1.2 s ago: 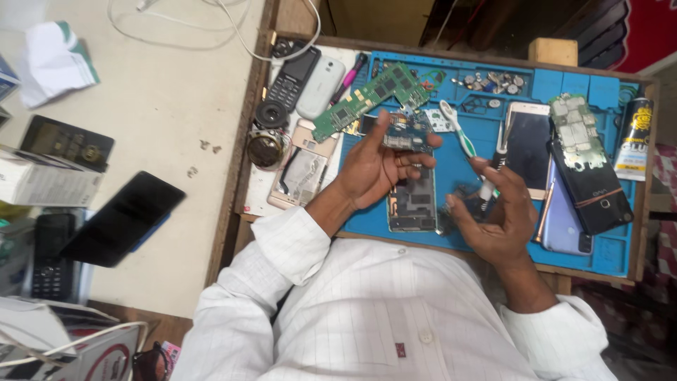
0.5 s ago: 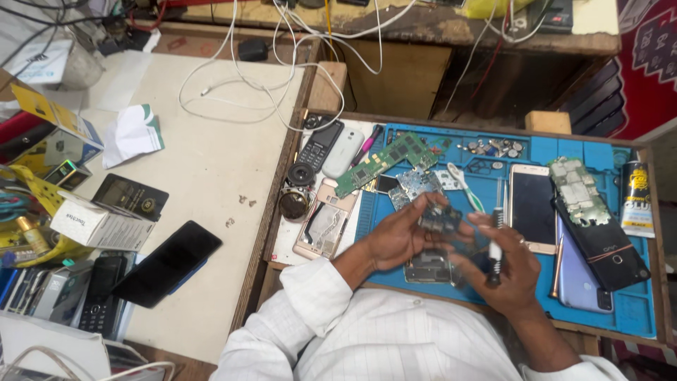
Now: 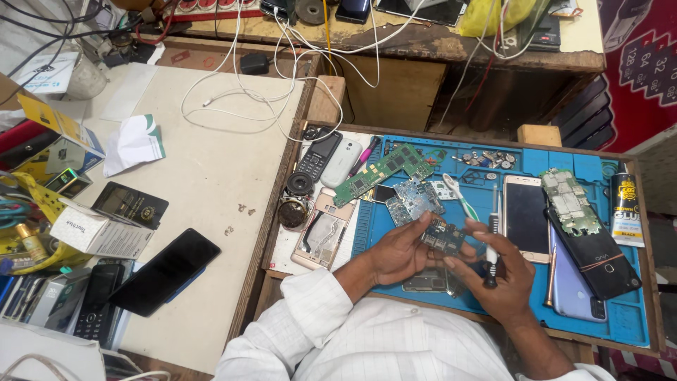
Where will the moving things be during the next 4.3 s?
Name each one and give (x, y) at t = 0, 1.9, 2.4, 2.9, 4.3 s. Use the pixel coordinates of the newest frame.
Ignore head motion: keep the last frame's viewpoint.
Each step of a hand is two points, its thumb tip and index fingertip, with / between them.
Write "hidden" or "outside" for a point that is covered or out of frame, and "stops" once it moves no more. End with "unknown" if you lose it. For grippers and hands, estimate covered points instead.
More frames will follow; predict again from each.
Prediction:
small dark blue phone circuit board: (443, 237) (435, 251) (427, 237) (431, 232) (426, 210)
white and black precision screwdriver: (492, 246) (481, 254) (476, 244) (478, 238) (494, 252)
right hand: (452, 263)/(474, 233) (443, 272)/(466, 244) (439, 265)/(460, 235) (439, 255)/(462, 227) (488, 251)/(481, 236)

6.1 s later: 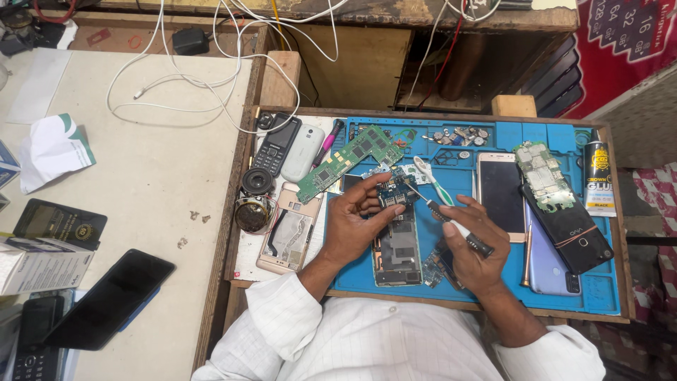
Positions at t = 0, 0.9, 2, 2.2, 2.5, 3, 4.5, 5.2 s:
small dark blue phone circuit board: (396, 190) (403, 190) (405, 193) (406, 191) (401, 186) (399, 185) (403, 190) (417, 202)
white and black precision screwdriver: (455, 223) (447, 229) (446, 226) (443, 223) (441, 224) (448, 222) (471, 203) (452, 208)
left hand: (400, 212)/(391, 175) (402, 213)/(394, 176) (404, 215)/(396, 178) (404, 214)/(396, 177) (402, 208)/(392, 172) (400, 207)/(391, 171) (402, 214)/(397, 174) (404, 219)/(399, 197)
right hand: (446, 225)/(444, 209) (437, 231)/(435, 216) (437, 230)/(437, 213) (435, 228)/(435, 211) (435, 226)/(433, 213) (442, 224)/(438, 211) (460, 209)/(458, 190) (434, 216)/(439, 203)

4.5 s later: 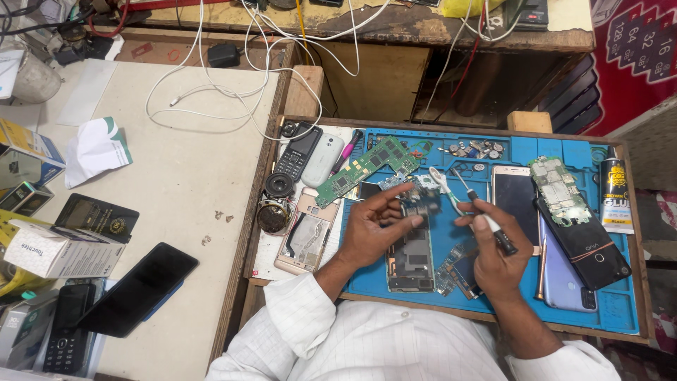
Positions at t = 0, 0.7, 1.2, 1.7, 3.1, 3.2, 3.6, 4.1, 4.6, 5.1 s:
small dark blue phone circuit board: (419, 201) (432, 214) (432, 215) (430, 220) (413, 198) stops
white and black precision screwdriver: (487, 217) (467, 222) (463, 223) (469, 223) (448, 248) (448, 248) (452, 251) (457, 244) (466, 248) (472, 245)
left hand: (417, 225)/(414, 186) (419, 230)/(415, 208) (419, 230)/(415, 210) (423, 240)/(427, 201) (413, 221)/(405, 182) stops
right hand: (476, 222)/(474, 204) (449, 228)/(454, 216) (452, 227)/(450, 217) (454, 226)/(455, 215) (438, 249)/(432, 231) (436, 248)/(429, 230) (439, 248)/(431, 235) (445, 242)/(438, 227) (455, 241)/(446, 229) (462, 238)/(452, 226)

